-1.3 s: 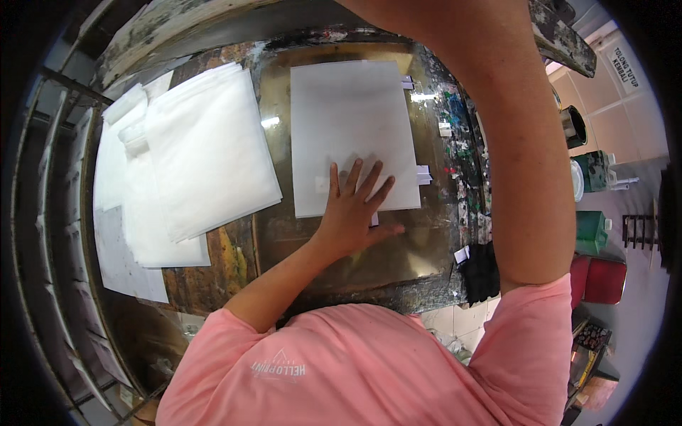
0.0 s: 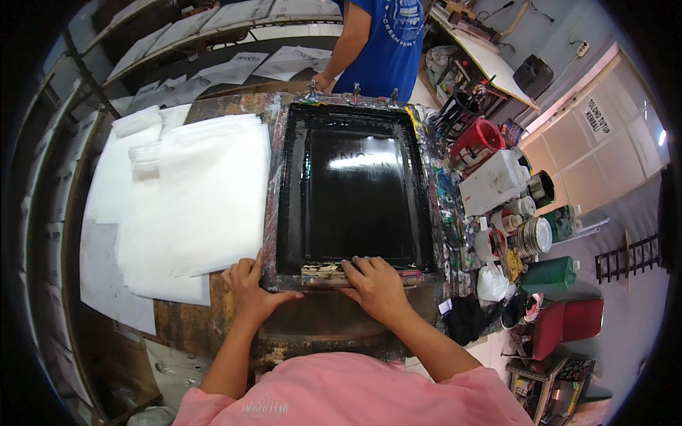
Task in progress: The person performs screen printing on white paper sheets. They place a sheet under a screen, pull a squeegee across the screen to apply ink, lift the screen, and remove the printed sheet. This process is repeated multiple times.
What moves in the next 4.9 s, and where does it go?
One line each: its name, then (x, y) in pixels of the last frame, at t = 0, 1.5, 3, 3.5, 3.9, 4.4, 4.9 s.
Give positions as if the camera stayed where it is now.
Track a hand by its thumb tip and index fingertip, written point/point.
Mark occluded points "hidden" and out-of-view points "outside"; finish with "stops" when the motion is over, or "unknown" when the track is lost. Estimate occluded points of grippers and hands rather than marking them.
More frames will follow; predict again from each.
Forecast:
screen printing frame with black ink: (357, 192) (364, 173) (345, 133) (392, 112) (368, 76) (383, 101) (369, 93)
wooden squeegee: (360, 273) (393, 211) (405, 102) (422, 77) (439, 79) (458, 82) (476, 86)
white paper sheet: (213, 194) (213, 194) (230, 198) (381, 208) (397, 187) (374, 208) (364, 206)
white paper sheet: hidden hidden hidden (327, 218) (290, 190) (217, 205) (217, 205)
left hand: (300, 299)/(263, 253) (267, 243)/(225, 202) (238, 236)/(223, 211) (404, 289)/(400, 237) (303, 252)/(270, 215) (383, 308)/(372, 250) (383, 311)/(374, 263)
right hand: (344, 285)/(346, 260) (367, 218)/(386, 198) (386, 85)/(409, 77) (380, 52)/(420, 92) (370, 8)/(423, 71) (382, 19)/(418, 78) (370, 12)/(399, 60)

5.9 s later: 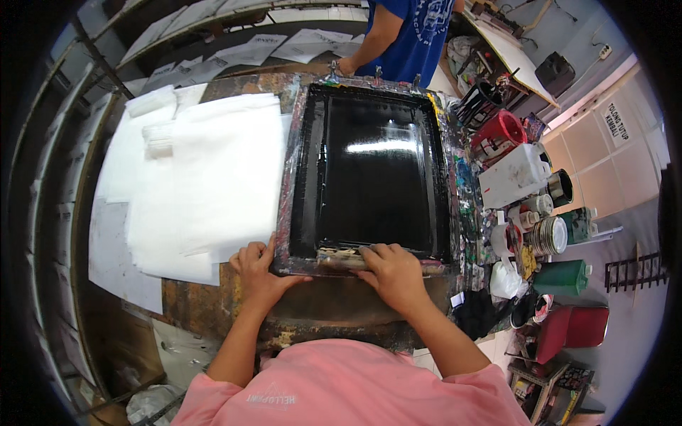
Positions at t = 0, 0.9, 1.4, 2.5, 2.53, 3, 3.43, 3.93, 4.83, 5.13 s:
screen printing frame with black ink: (371, 173) (367, 174) (379, 130) (364, 81) (365, 81) (386, 86) (431, 88) (399, 90) (370, 175) (370, 175)
wooden squeegee: (378, 259) (381, 161) (444, 121) (434, 46) (433, 45) (444, 59) (460, 61) (479, 63) (382, 234) (382, 116)
white paper sheet: hidden hidden (381, 223) (251, 201) (240, 203) (292, 208) (292, 208) (292, 208) hidden hidden
white paper sheet: (226, 179) (226, 179) (226, 179) (226, 179) (226, 179) (344, 187) (373, 185) (374, 189) hidden hidden
left hand: (308, 282)/(275, 236) (305, 281)/(265, 233) (263, 177)/(206, 137) (171, 204)/(167, 205) (163, 205)/(155, 206) (383, 276)/(374, 214) (409, 288)/(400, 225) (411, 289)/(409, 228) (310, 287)/(273, 241) (310, 293)/(270, 238)
right hand: (360, 272)/(362, 249) (364, 170)/(376, 159) (411, 132)/(435, 124) (423, 48)/(444, 27) (422, 48)/(444, 30) (417, 30)/(448, 80) (428, 2)/(467, 74) (421, 11)/(451, 53) (363, 243)/(366, 220) (359, 122)/(370, 114)

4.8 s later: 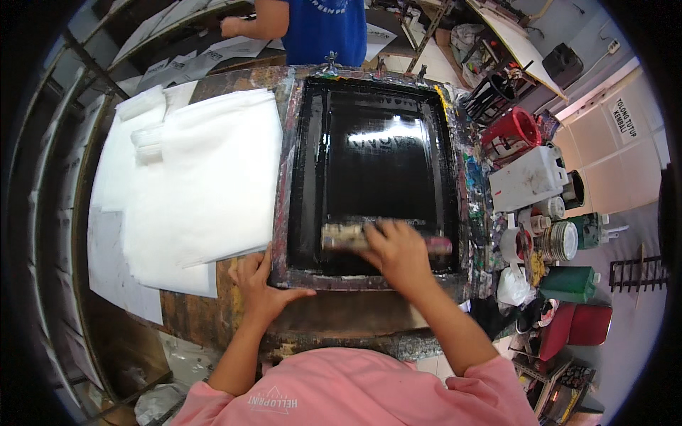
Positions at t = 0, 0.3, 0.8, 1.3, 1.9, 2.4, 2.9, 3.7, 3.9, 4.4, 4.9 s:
screen printing frame with black ink: (373, 176) (373, 176) (376, 175) (387, 110) (367, 37) (364, 115) (422, 99) (413, 109) (414, 112) (377, 181) (374, 183)
wooden squeegee: (387, 241) (386, 111) (395, 218) (465, 62) (466, 1) (445, 64) (463, 65) (494, 69) (487, 75) (386, 270) (384, 102)
white paper sheet: hidden hidden hidden (379, 223) (376, 185) (171, 249) (247, 260) (247, 260) (247, 260) (247, 260) hidden
white paper sheet: (222, 176) (222, 176) (222, 176) (222, 176) (222, 176) (222, 176) (364, 191) (376, 195) (382, 203) stops
left hand: (311, 296)/(272, 249) (311, 303)/(267, 246) (310, 289)/(265, 239) (289, 130)/(266, 117) (296, 108)/(290, 112) (179, 221)/(148, 209) (413, 294)/(409, 232) (393, 295)/(391, 236) (364, 250)/(318, 193) (308, 289)/(272, 243) (309, 305)/(264, 246)
right hand: (366, 250)/(369, 227) (361, 118)/(373, 108) (369, 225)/(382, 206) (431, 52)/(464, 56) outside (428, 66)/(457, 40) (426, 32)/(471, 94) (430, 21)/(469, 56) (428, 53)/(462, 71) (360, 278)/(367, 255) (354, 107)/(369, 98)

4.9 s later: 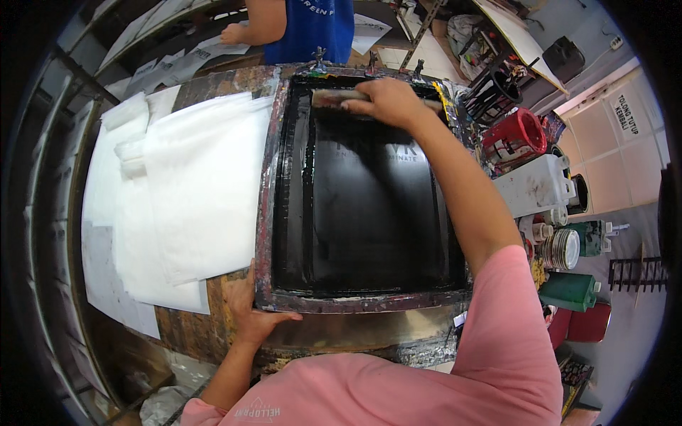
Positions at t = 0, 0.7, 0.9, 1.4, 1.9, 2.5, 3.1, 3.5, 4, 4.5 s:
screen printing frame with black ink: (368, 192) (381, 203) (389, 161) (431, 59) (353, 116) (403, 117) (492, 132) (451, 123) (468, 105) (430, 104)
wooden squeegee: (377, 102) (415, 273) (484, 147) outside (468, 49) (505, 67) (512, 61) (518, 56) (526, 49) hidden
white paper sheet: (375, 220) (375, 220) (375, 220) (366, 198) (269, 207) (168, 224) stops
white paper sheet: (208, 186) (208, 186) (208, 186) (208, 186) (208, 186) (323, 205) (403, 221) (416, 291) (392, 236) (391, 242)
white paper sheet: hidden hidden hidden hidden hidden hidden (413, 272) (270, 207) (209, 190) (209, 190)
left hand: (302, 319)/(254, 261) (273, 289)/(221, 231) (224, 215)/(167, 164) (312, 120)/(311, 112) (175, 208)/(179, 212) (384, 292)/(379, 229) (413, 317)/(415, 252) (301, 272)/(261, 223) (390, 316)/(388, 253) (395, 314)/(402, 252)
right hand: (345, 109)/(361, 98) (372, 279)/(404, 257) (420, 133)/(462, 130) outside/(502, 18) (459, 40)/(479, 14) outside unknown

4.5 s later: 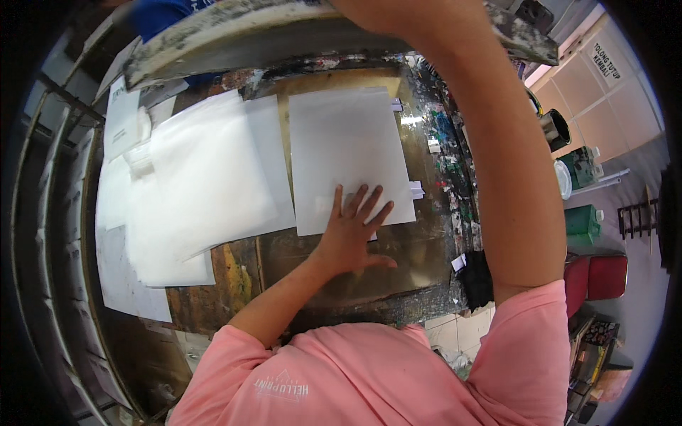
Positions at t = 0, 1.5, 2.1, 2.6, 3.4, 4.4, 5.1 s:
screen printing frame with black ink: (325, 34) (350, 153) (314, 89) outside (287, 48) (346, 36) (341, 148)
wooden squeegee: hidden (345, 99) (369, 47) (358, 24) outside hidden (370, 232)
white paper sheet: (350, 160) hidden (332, 180) (349, 161) (252, 188) (126, 119) (126, 119)
white paper sheet: (234, 170) (234, 170) (234, 170) (234, 170) (234, 170) (351, 156) hidden
left hand: (390, 264)/(385, 200) (294, 274)/(248, 233) (199, 159)/(164, 141) (294, 103)/(292, 94) (179, 208)/(181, 213) (406, 261)/(395, 200) (301, 263)/(257, 220)
right hand: outside (321, 110)/(333, 98) (319, 60)/(355, 42) outside outside outside (349, 251)/(353, 227)

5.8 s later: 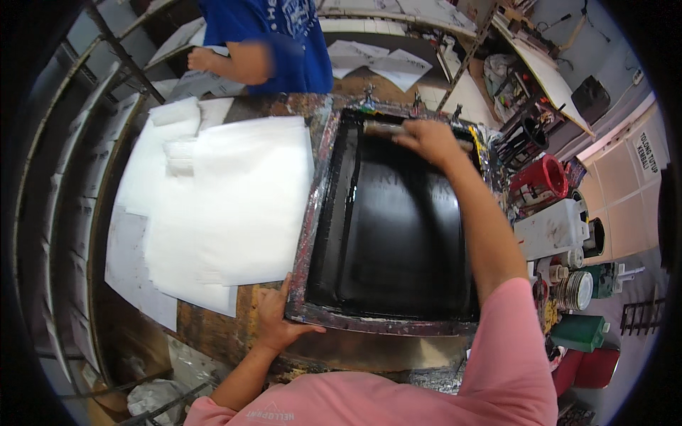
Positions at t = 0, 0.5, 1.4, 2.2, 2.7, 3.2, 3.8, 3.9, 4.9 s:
screen printing frame with black ink: (400, 218) (409, 222) (391, 69) (413, 143) (470, 161) (418, 228) (399, 221) (400, 220) (429, 221)
wooden squeegee: (418, 136) (420, 298) (482, 27) (493, 100) (467, 217) (442, 280) (409, 190) (411, 178) (467, 268)
white paper sheet: hidden hidden (393, 219) (194, 245) (194, 245) (194, 245) hidden hidden hidden
white paper sheet: (252, 200) (252, 200) (252, 200) (305, 215) (403, 234) (393, 331) stops
left hand: (325, 333)/(287, 273) (330, 313)/(286, 254) (328, 143)/(325, 143) (371, 307)/(363, 247) (438, 343)/(442, 279) (308, 296)/(265, 221) (320, 333)/(289, 278) (320, 334)/(288, 278) (287, 279)/(253, 221)
right hand: (395, 143)/(407, 133) (393, 300)/(416, 280) (493, 25)/(523, 61) (472, 97)/(505, 89) (467, 57)/(519, 125) (402, 287)/(432, 267) (387, 197)/(395, 181) (387, 186)/(397, 172) (426, 274)/(455, 260)

